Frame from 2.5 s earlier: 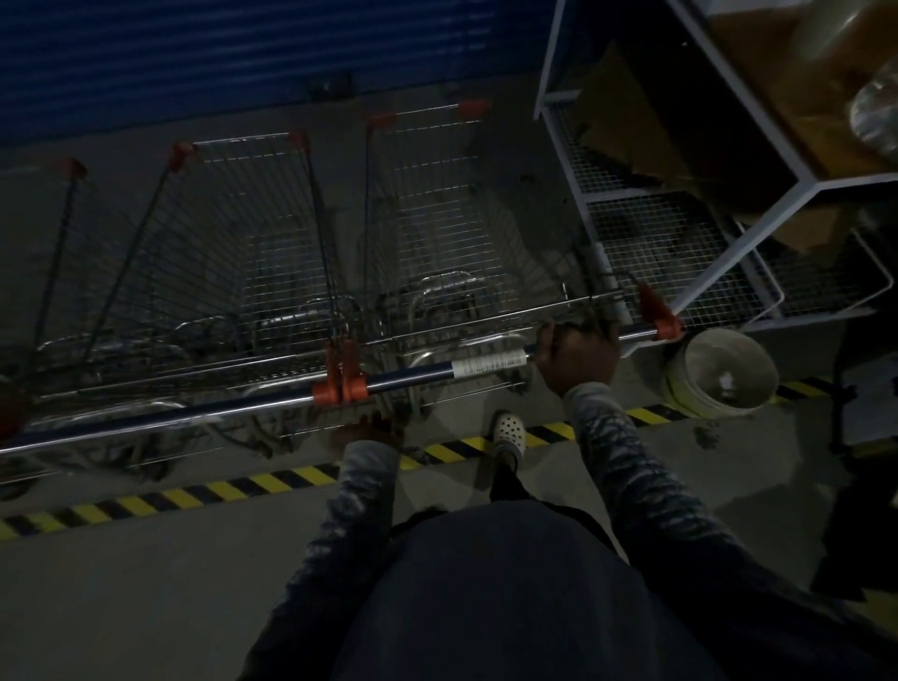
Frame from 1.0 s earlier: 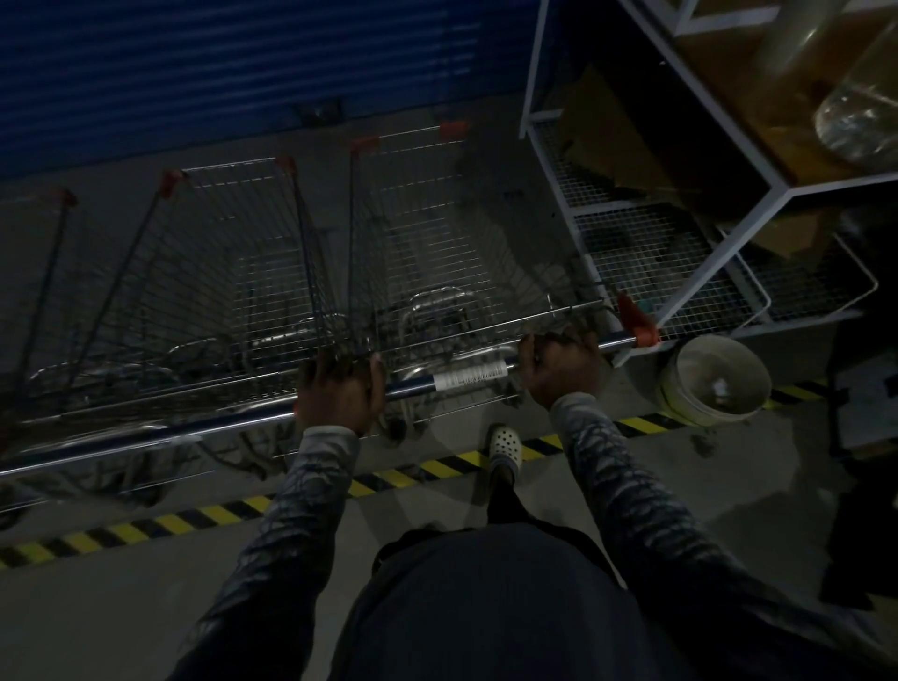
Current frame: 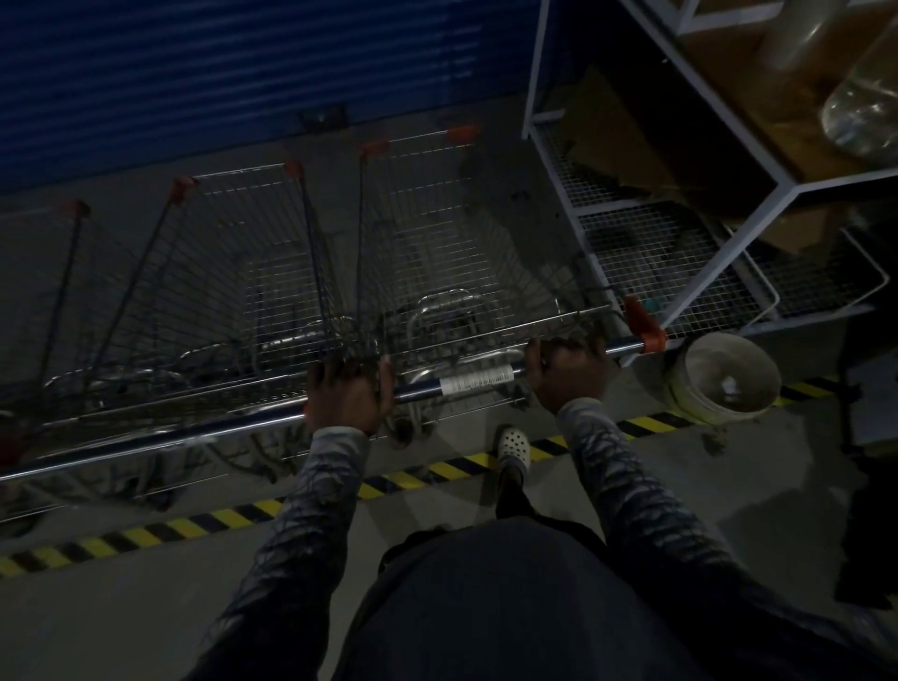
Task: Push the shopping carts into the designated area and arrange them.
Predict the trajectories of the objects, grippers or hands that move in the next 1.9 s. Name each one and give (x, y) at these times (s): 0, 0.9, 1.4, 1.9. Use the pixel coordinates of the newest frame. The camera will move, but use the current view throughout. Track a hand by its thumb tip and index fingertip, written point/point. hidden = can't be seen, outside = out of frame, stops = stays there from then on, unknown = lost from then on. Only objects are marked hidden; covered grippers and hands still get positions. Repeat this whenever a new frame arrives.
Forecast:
left hand: (380, 361)/(360, 376) (410, 366)/(398, 379) (382, 354)/(372, 367) (382, 354)/(371, 370)

